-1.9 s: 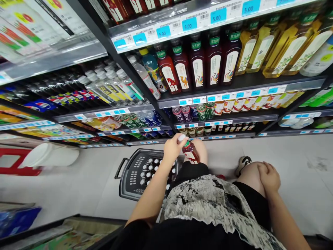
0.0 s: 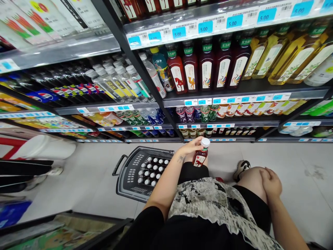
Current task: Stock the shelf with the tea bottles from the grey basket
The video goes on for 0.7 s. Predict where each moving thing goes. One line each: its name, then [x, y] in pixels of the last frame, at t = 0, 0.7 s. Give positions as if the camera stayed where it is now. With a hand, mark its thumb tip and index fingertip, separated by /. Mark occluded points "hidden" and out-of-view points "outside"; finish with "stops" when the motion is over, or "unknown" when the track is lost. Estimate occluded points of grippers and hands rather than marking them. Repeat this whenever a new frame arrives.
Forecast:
left hand: [204, 148]/[206, 142] [198, 155]/[203, 145]

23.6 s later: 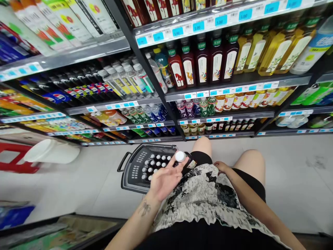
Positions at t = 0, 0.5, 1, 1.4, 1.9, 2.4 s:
left hand: [171, 169]/[178, 153] [186, 150]/[185, 150] [193, 147]/[187, 147] [189, 152]/[185, 149] [193, 156]/[190, 152] [195, 156]/[191, 151]

